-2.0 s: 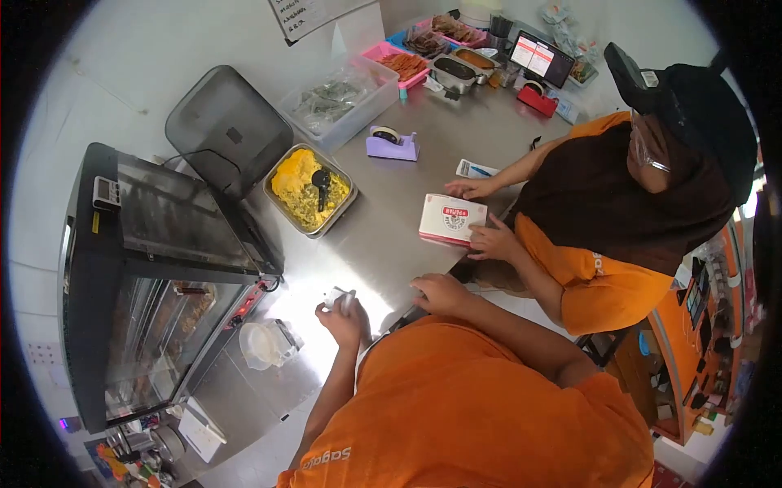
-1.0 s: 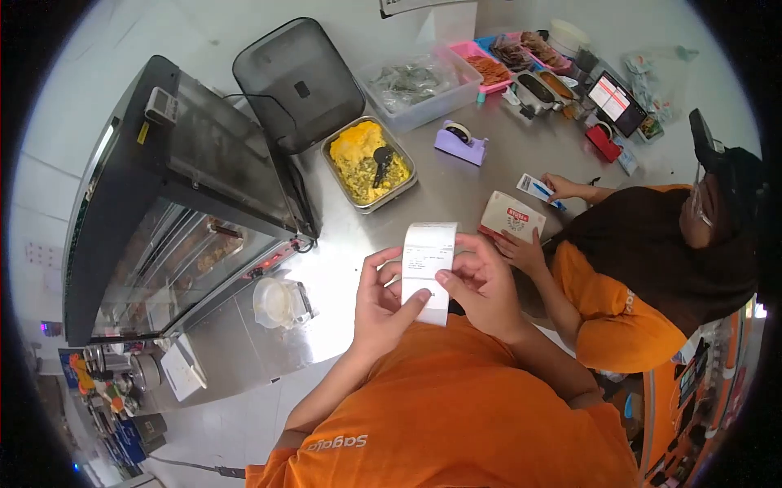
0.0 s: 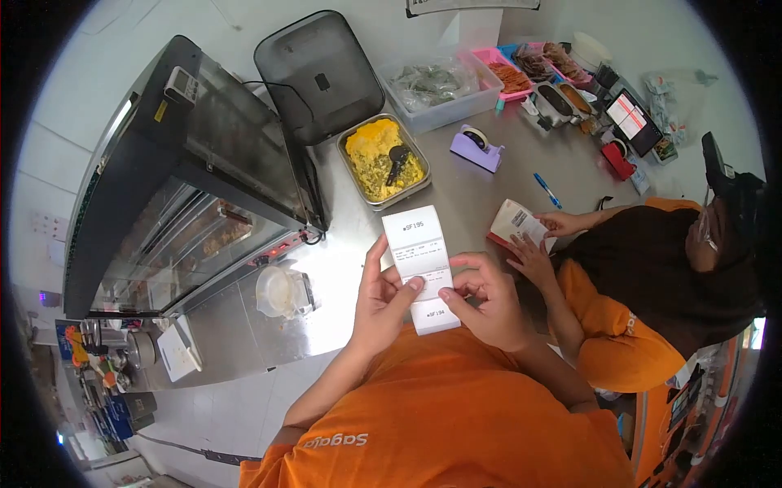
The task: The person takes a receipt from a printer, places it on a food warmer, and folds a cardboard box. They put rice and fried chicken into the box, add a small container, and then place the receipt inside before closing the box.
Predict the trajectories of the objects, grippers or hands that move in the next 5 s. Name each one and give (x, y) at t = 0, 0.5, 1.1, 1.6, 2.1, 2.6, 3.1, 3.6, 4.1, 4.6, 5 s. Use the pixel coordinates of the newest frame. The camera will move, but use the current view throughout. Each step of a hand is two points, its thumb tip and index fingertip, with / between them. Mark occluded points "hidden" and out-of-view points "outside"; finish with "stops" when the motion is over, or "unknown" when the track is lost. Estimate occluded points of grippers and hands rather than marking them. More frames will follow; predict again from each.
white order-number ticket: (419, 261) (419, 263) (435, 276) (399, 261) (408, 274) (412, 274) (413, 275) (433, 277) (431, 277) (418, 255) (454, 219)
small torn ticket stub: hidden hidden hidden (497, 227) (508, 211) hidden hidden hidden hidden hidden hidden
left hand: (418, 279)/(396, 235) (410, 270)/(417, 277) (426, 282)/(431, 297) (385, 257)/(392, 272) (390, 267)/(397, 282) (396, 268)/(404, 280) (405, 276)/(406, 276) (430, 300)/(421, 273) (422, 317)/(416, 285) (409, 271)/(401, 253) (450, 236)/(450, 223)
right hand: (445, 294)/(451, 261) (441, 303)/(441, 295) (443, 310)/(437, 301) (502, 228)/(503, 224) (503, 221)/(511, 209) (478, 236)/(495, 212) (439, 267)/(437, 270) (440, 275)/(440, 275) (452, 257)/(454, 246) (464, 332)/(477, 313) (502, 386)/(509, 374)

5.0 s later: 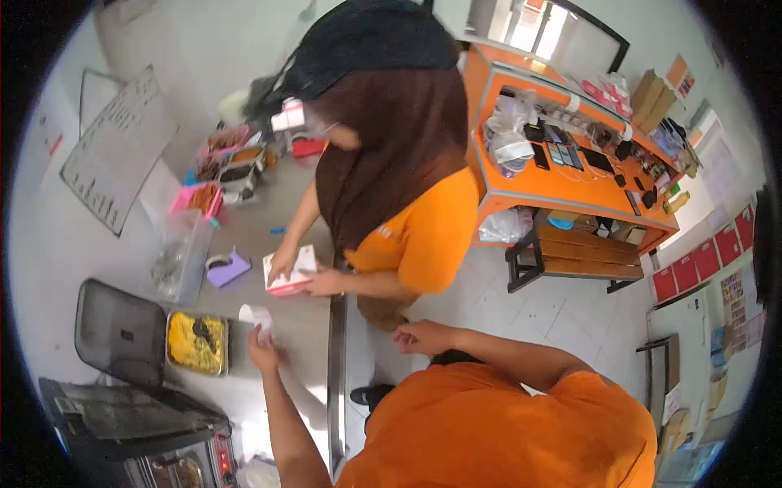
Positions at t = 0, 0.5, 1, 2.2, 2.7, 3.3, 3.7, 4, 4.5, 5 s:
long printed receipt: hidden hidden (560, 109) (554, 107) (591, 115) (589, 111) (585, 123) (585, 117) (575, 92) (582, 102)
short printed receipt: hidden hidden hidden hidden hidden hidden hidden (575, 163) (561, 154) (565, 157)
left hand: (267, 332)/(258, 325) (406, 368)/(401, 369) (485, 294)/(484, 302) (544, 145)/(536, 133) (570, 136)/(569, 140) (571, 140)/(571, 142) (569, 151)/(564, 151) (574, 164)/(571, 164) (562, 157)/(561, 157) (567, 161)/(564, 158)
right hand: (401, 353)/(398, 341) (548, 302)/(546, 298) (555, 237)/(550, 232) (545, 129)/(540, 126) (577, 144)/(573, 150) (577, 152)/(578, 150) (566, 136)/(563, 145) (563, 113)/(555, 116) (561, 87)/(559, 83) (567, 90)/(565, 85)

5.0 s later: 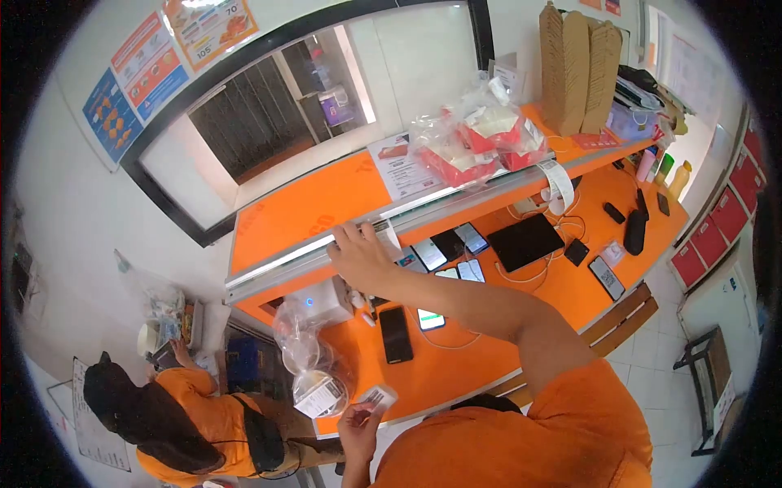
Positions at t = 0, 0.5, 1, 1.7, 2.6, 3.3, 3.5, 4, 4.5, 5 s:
long printed receipt: (359, 293) (318, 284) hidden hidden hidden hidden hidden hidden hidden hidden
short printed receipt: (379, 400) (357, 444) outside hidden hidden hidden hidden hidden hidden hidden
left hand: (379, 411)/(373, 407) (358, 453)/(345, 451) outside unknown
right hand: (340, 258)/(336, 245) (334, 281)/(327, 257) (310, 326)/(281, 304) unknown

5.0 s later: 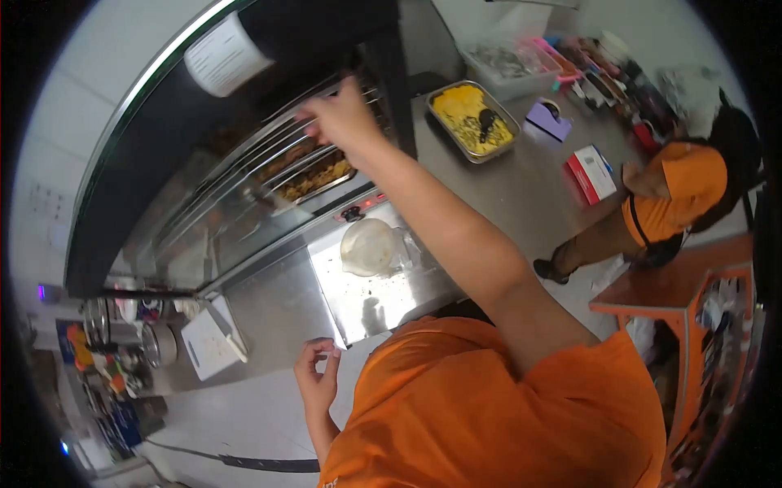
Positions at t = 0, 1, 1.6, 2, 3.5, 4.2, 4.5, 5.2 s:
sliding glass warmer door: (263, 183) (212, 229) (212, 229) (212, 229) hidden hidden hidden hidden
red cardboard meal box: hidden hidden hidden hidden (95, 378) (100, 354) stops
left hand: (336, 351)/(332, 346) (349, 377)/(345, 373) (352, 452)/(353, 450) (292, 452)/(296, 447) (161, 437)/(162, 438) (112, 365)/(107, 362) (114, 363)/(107, 358) (108, 363)/(102, 358)
right hand: (306, 106)/(336, 74) (299, 194)/(297, 160) (358, 393)/(352, 384) (313, 417)/(329, 405) (141, 411)/(142, 408) (108, 359)/(108, 355) (107, 358)/(109, 356) (98, 354)/(98, 352)

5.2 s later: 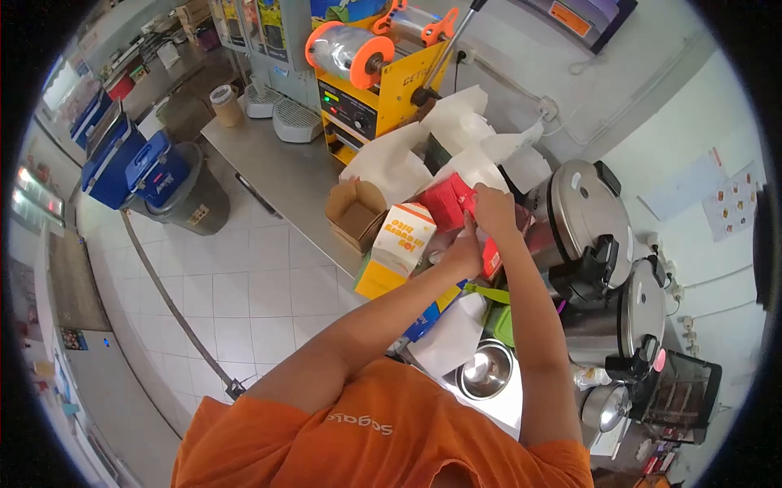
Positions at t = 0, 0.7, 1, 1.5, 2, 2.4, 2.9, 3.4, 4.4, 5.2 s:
red cardboard meal box: (455, 195) (556, 287) (554, 337) (533, 415) (555, 418) stops
small orange and green carton: hidden hidden hidden (405, 313) (507, 393) (522, 398) (542, 392) (534, 383) stops
small orange and green carton: (395, 253) (394, 254) (401, 247) (404, 295) (528, 391) (522, 397) (409, 247) (409, 245) (411, 242) (402, 254)
left hand: (476, 259)/(457, 211) (403, 303)/(391, 264) (403, 295)/(406, 259) (428, 334)/(415, 294) (543, 418)/(536, 378) (539, 412)/(533, 381) (415, 294)/(415, 259) (413, 287)/(402, 250) (411, 276)/(398, 242) (587, 383)/(601, 363)
right hand: (477, 200)/(478, 197) (591, 322)/(582, 319) (582, 368)/(576, 367) (526, 416)/(528, 418) (541, 418)/(538, 406) (568, 415)/(568, 419) (550, 404)/(550, 405) (439, 277)/(429, 270) (455, 296)/(442, 291) (531, 411)/(533, 403)

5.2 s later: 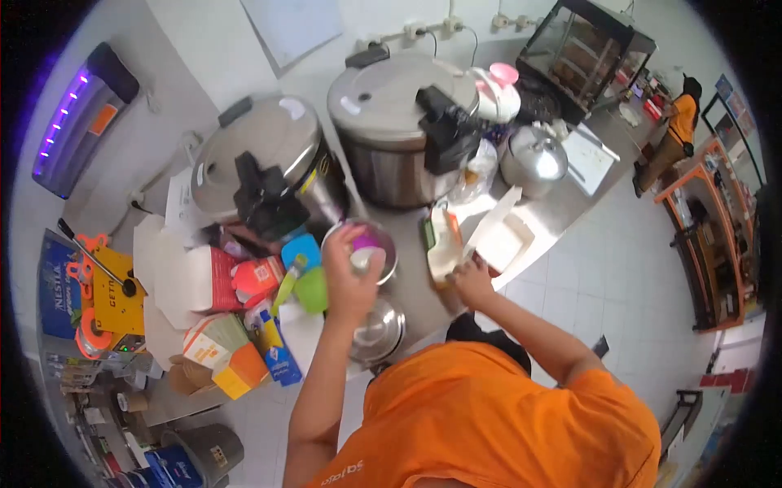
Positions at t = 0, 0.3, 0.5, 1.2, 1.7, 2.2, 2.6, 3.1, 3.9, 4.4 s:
red cardboard meal box: (501, 242) (512, 233) (510, 230) (505, 233) (505, 233) (505, 233) (492, 257) (611, 272) (654, 203) (641, 156)
small orange and green carton: (444, 250) (444, 250) (444, 250) (444, 250) (444, 250) (444, 250) (441, 256) (522, 278) (616, 186) (614, 152)
large steel rice cooker lid: (401, 100) (405, 96) (407, 92) (389, 24) (403, 55) (411, 98) stops
paper-wrapped rice portion: hidden hidden hidden (435, 77) (476, 100) (493, 257) (481, 270) (600, 272) (647, 199) (635, 154)
left hand: (378, 252)/(352, 226) (459, 118)/(419, 91) (470, 101)/(423, 75) outside (461, 19)/outside (471, 191)/(458, 155) (431, 270)/(418, 259) (524, 278)/(517, 272) (622, 179)/(618, 181) (617, 146)/(614, 144)
right hand: (457, 284)/(450, 277) (516, 262)/(507, 241) (543, 210)/(535, 198) (443, 104)/(430, 99) (490, 106)/(480, 90) (499, 256)/(490, 250) (516, 237)/(517, 232) (632, 268)/(629, 268) (668, 207)/(665, 211) (652, 156)/(651, 160)

